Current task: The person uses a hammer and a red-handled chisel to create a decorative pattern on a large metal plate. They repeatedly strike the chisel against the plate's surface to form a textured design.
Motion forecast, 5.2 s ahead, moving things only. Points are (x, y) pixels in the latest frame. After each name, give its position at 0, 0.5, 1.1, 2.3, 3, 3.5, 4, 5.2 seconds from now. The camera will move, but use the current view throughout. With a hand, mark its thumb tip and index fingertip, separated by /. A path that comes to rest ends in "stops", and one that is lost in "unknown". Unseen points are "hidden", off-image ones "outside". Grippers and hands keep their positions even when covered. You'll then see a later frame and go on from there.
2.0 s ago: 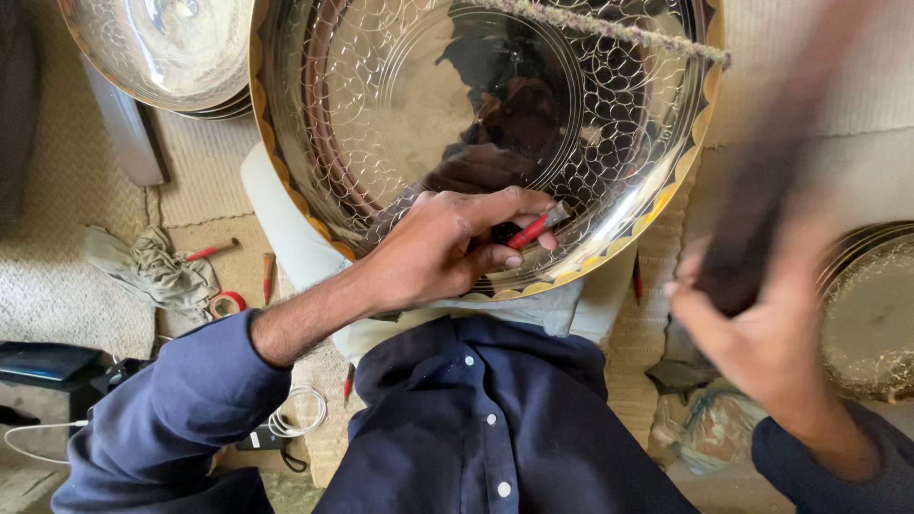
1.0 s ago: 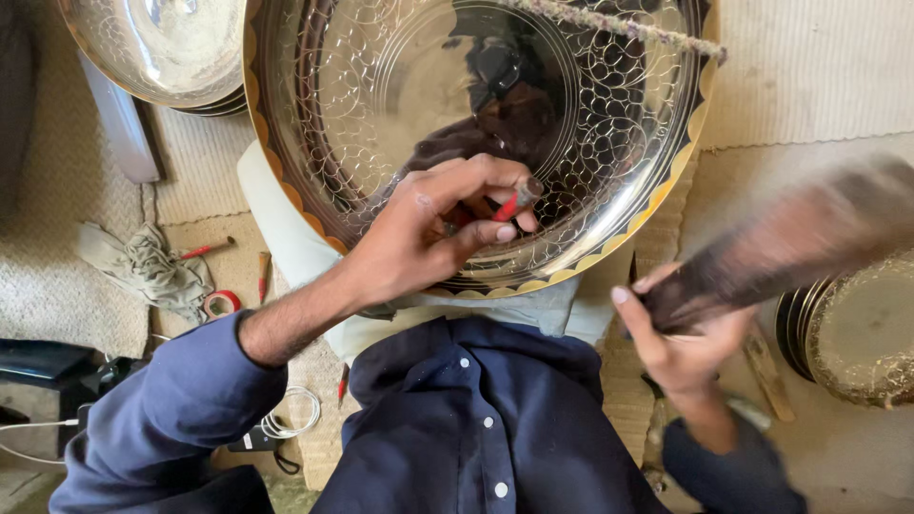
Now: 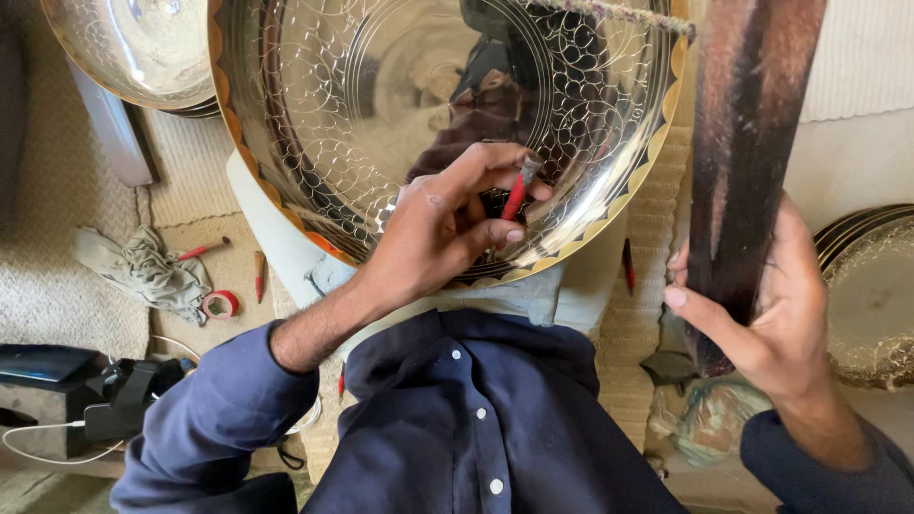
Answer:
dark wooden mallet: (745, 164) (700, 128) (642, 179) (644, 185) (689, 131) (729, 117) (741, 122) (708, 140)
right hand: (679, 293)/(735, 191) (720, 251)/(744, 118) (709, 266)/(701, 152) (716, 280)/(697, 164) (723, 246)/(747, 114) (714, 252)/(760, 101) (725, 243)/(778, 146) (712, 261)/(755, 136)

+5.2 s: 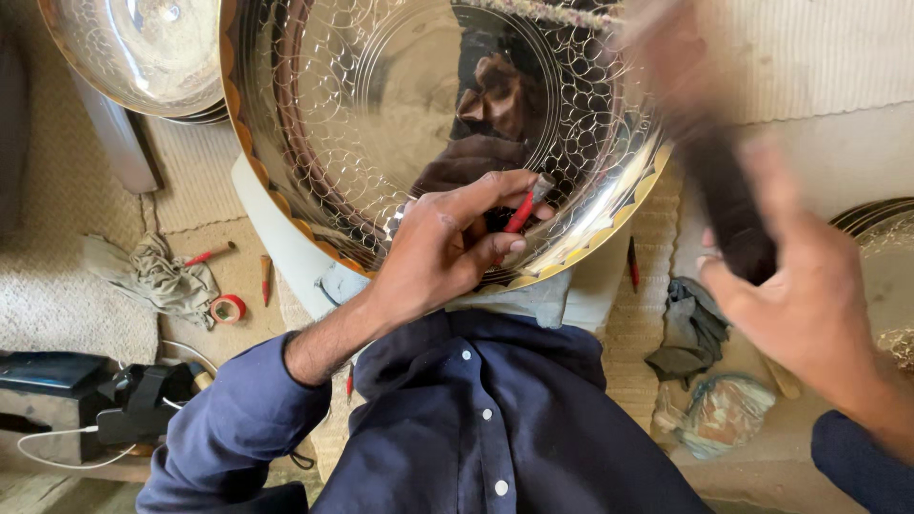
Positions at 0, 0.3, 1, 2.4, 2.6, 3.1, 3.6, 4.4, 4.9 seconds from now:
dark wooden mallet: (703, 143) (658, 166) (697, 143) (688, 162) (626, 204) (634, 179) (617, 200) (790, 246) (761, 288)
red-handled chisel: (526, 207) (525, 207) (529, 208) (533, 214) (527, 217) (519, 212) (515, 214) (525, 235) (535, 255)
left hand: (518, 247)/(532, 172) (517, 247)/(535, 182) (519, 246)/(535, 173) (524, 248)/(546, 178) (524, 245)/(543, 178) (511, 246)/(522, 178) (511, 245)/(530, 197) (563, 485)/(598, 465) (507, 288)/(517, 277)
right hand: (709, 261)/(749, 139) (713, 278)/(715, 175) (687, 259)/(739, 149) (680, 267)/(748, 158) (677, 287)/(685, 199) (696, 269)/(698, 185) (703, 266)/(663, 176) (678, 260)/(805, 211) (630, 277)/(726, 257)

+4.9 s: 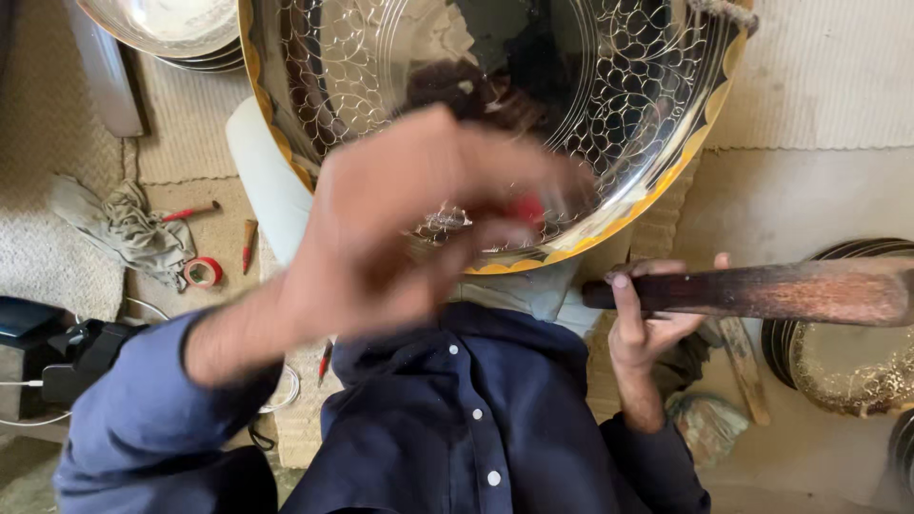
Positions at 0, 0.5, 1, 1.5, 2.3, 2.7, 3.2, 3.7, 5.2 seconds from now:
dark wooden mallet: (757, 293) (764, 244) (812, 304) (631, 163) (665, 132) (648, 146) (695, 128) (645, 110) (644, 153)
red-handled chisel: (528, 208) (521, 166) (523, 176) (523, 183) (526, 180) (529, 180) (523, 171) (525, 171) (532, 179)
left hand: (496, 245)/(507, 229) (515, 204)/(539, 130) (517, 215)/(535, 141) (514, 218)/(542, 148) (516, 212)/(545, 147) (513, 206)/(551, 147) (518, 202)/(537, 143) (516, 205)/(539, 138) (519, 209)/(556, 144)
right hand: (624, 276)/(722, 259) (638, 279)/(727, 238) (769, 276)/(813, 265) (712, 229)/(721, 173) (675, 230)/(738, 119) (697, 228)/(729, 129) (679, 229)/(731, 145) (681, 205)/(728, 119) (685, 210)/(714, 136)

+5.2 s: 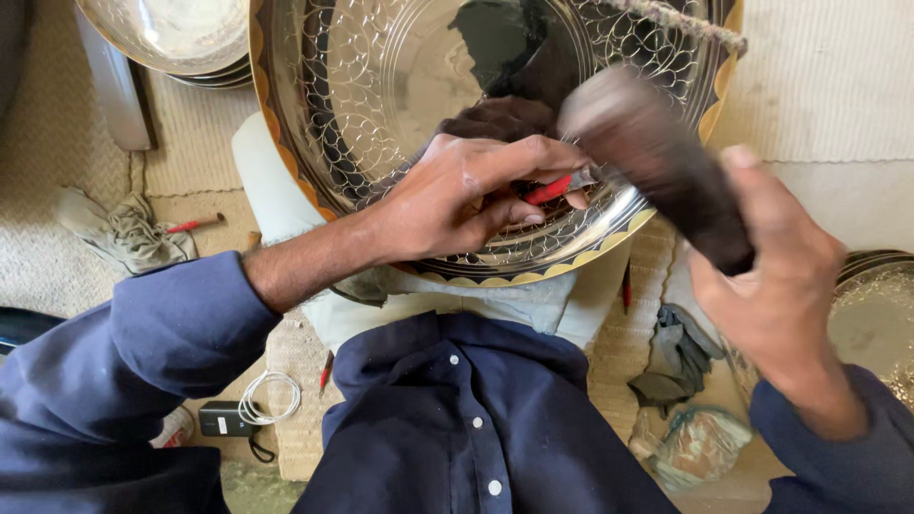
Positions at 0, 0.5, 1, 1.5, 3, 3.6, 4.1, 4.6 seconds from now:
dark wooden mallet: (664, 168) (662, 168) (670, 181) (765, 165) (744, 230) (872, 297) (668, 126) (686, 132)
red-handled chisel: (557, 187) (558, 189) (558, 194) (560, 198) (556, 136) (568, 159) (564, 159) (558, 142)
left hand: (541, 217)/(584, 154) (542, 220)/(586, 153) (537, 223)/(582, 160) (538, 225)/(567, 174) (547, 174)/(571, 108) (555, 189)/(584, 127) (543, 188)/(585, 121) (538, 175)/(564, 108)
right hand: (701, 226)/(738, 154) (710, 220)/(743, 153) (703, 235)/(768, 171) (707, 260)/(791, 163) (619, 265)/(694, 233) (789, 255)/outside (722, 205)/(787, 124) (699, 210)/(761, 114)

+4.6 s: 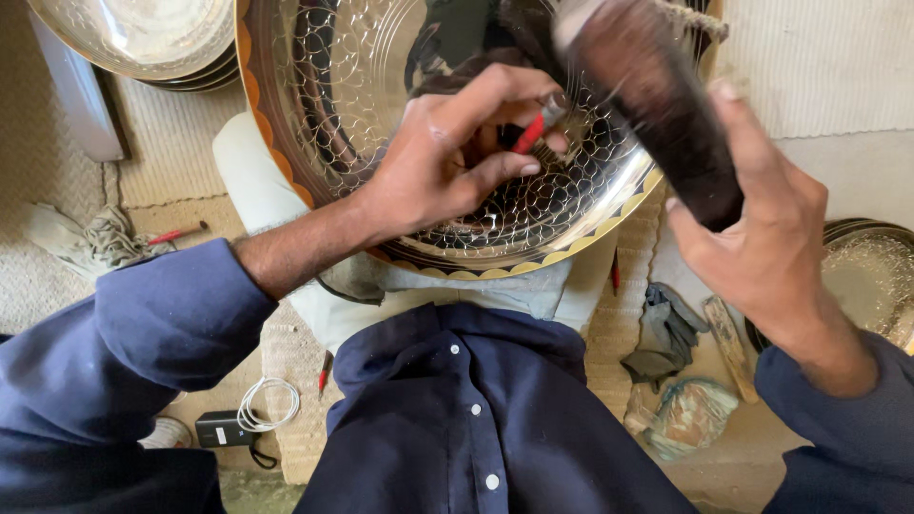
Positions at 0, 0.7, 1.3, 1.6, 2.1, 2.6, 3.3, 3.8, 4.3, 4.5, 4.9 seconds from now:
dark wooden mallet: (660, 111) (777, 86) (658, 103) (767, 89) (716, 111) (790, 214) (832, 252) (788, 168) (767, 159) (651, 193) (680, 187)
red-handled chisel: (536, 128) (540, 133) (542, 142) (544, 143) (543, 146) (549, 159) (564, 218) (573, 213) stops
left hand: (518, 163)/(539, 94) (527, 165)/(554, 90) (530, 173)/(553, 104) (526, 172)/(551, 108) (524, 172)/(561, 109) (541, 197)/(569, 119) (552, 255)/(592, 187) (555, 252)/(601, 181) (550, 250)/(598, 187) (549, 247)/(599, 185) (557, 249)/(604, 185)
right hand: (678, 189)/(730, 89) (686, 161)/(755, 72) (683, 182)/(756, 71) (686, 201)/(793, 72) (706, 192)/(770, 102) (643, 234)/(750, 196) (722, 273)/(862, 231) (685, 265)/(749, 205) (675, 258)/(770, 167) (679, 262)/(748, 177) (678, 258)/(745, 188)

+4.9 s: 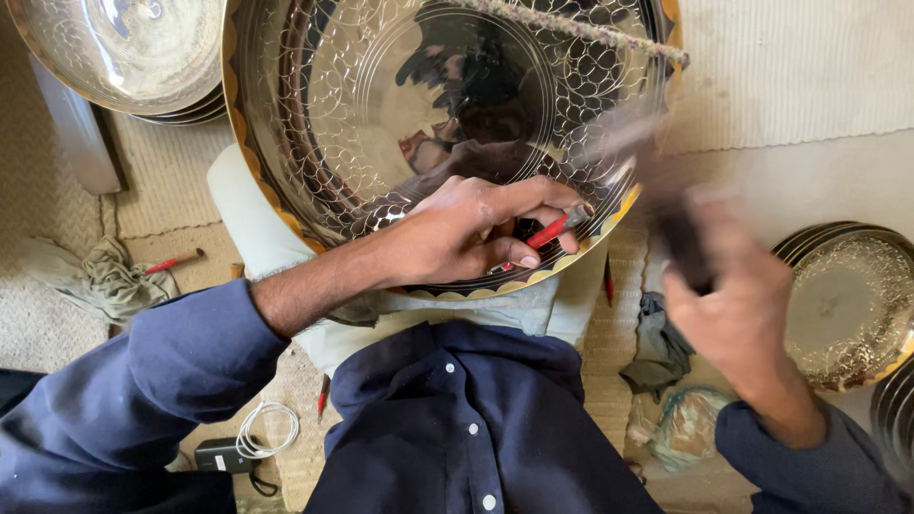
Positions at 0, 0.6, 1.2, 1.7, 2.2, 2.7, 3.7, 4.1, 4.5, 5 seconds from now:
dark wooden mallet: (657, 197) (804, 236) (621, 201) (770, 149) (800, 174) (794, 195) (788, 218) (611, 172) (789, 142) (666, 134)
red-handled chisel: (554, 228) (559, 223) (553, 227) (559, 223) (559, 221) (558, 219) (548, 205) (546, 209) (554, 204) (554, 204)
left hand: (540, 262)/(581, 199) (545, 258)/(586, 188) (545, 258)/(582, 195) (542, 253)/(584, 190) (544, 252)/(583, 189) (542, 252)/(579, 191) (537, 241)/(562, 174) (535, 241)/(544, 197) (543, 241)/(568, 175) (541, 240)/(569, 178)
right hand: (659, 265)/(717, 197) (692, 255)/(766, 203) (660, 246)/(700, 201) (673, 245)/(743, 185) (672, 251)/(733, 187) (674, 245)/(753, 176) (709, 238)/(839, 181) (675, 233)/(708, 165) (676, 218)/(778, 112) (664, 225)/(693, 165)

